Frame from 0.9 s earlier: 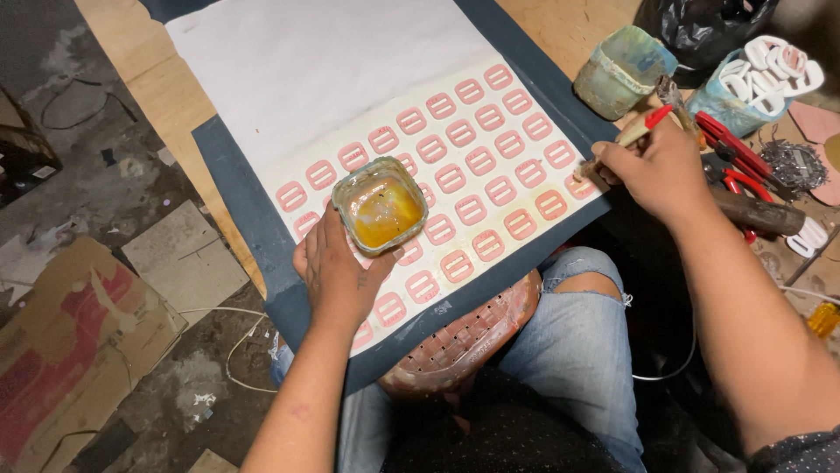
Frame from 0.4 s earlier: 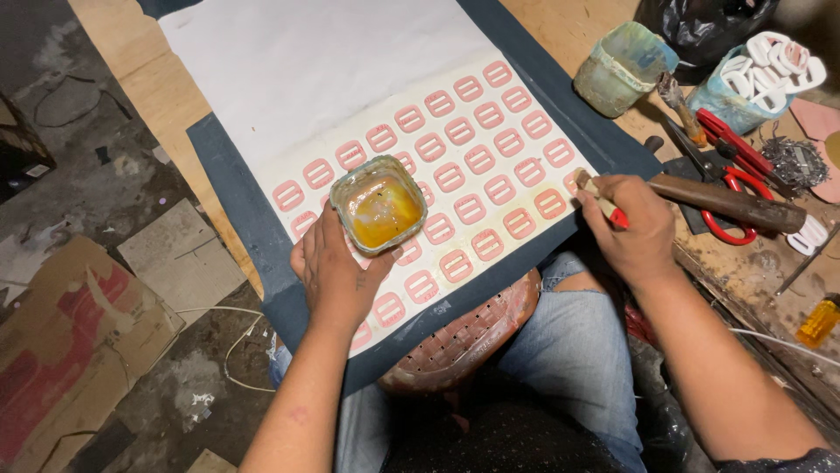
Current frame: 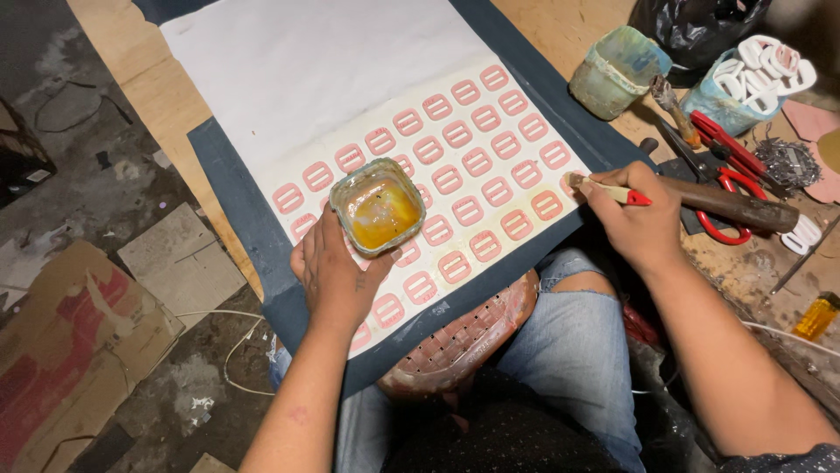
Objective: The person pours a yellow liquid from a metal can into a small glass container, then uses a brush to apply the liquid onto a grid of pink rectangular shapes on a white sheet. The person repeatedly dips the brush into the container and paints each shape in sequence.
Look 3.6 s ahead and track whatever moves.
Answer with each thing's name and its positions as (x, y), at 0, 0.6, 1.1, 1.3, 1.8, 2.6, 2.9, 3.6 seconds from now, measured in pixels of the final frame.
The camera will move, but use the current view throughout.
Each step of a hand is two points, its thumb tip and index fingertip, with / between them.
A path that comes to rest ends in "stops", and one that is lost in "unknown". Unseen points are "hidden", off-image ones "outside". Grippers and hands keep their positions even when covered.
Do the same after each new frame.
red-handled brush: (609, 192) (617, 183) (478, 190) (409, 203) (491, 204) (612, 144) (636, 165) (623, 202)
right hand: (588, 184)/(606, 190) (605, 190)/(607, 178) (474, 213)/(469, 194) (412, 218)/(398, 198) (495, 199)/(492, 198) (603, 145)/(615, 138) (623, 165)/(638, 164) (611, 203)/(620, 194)

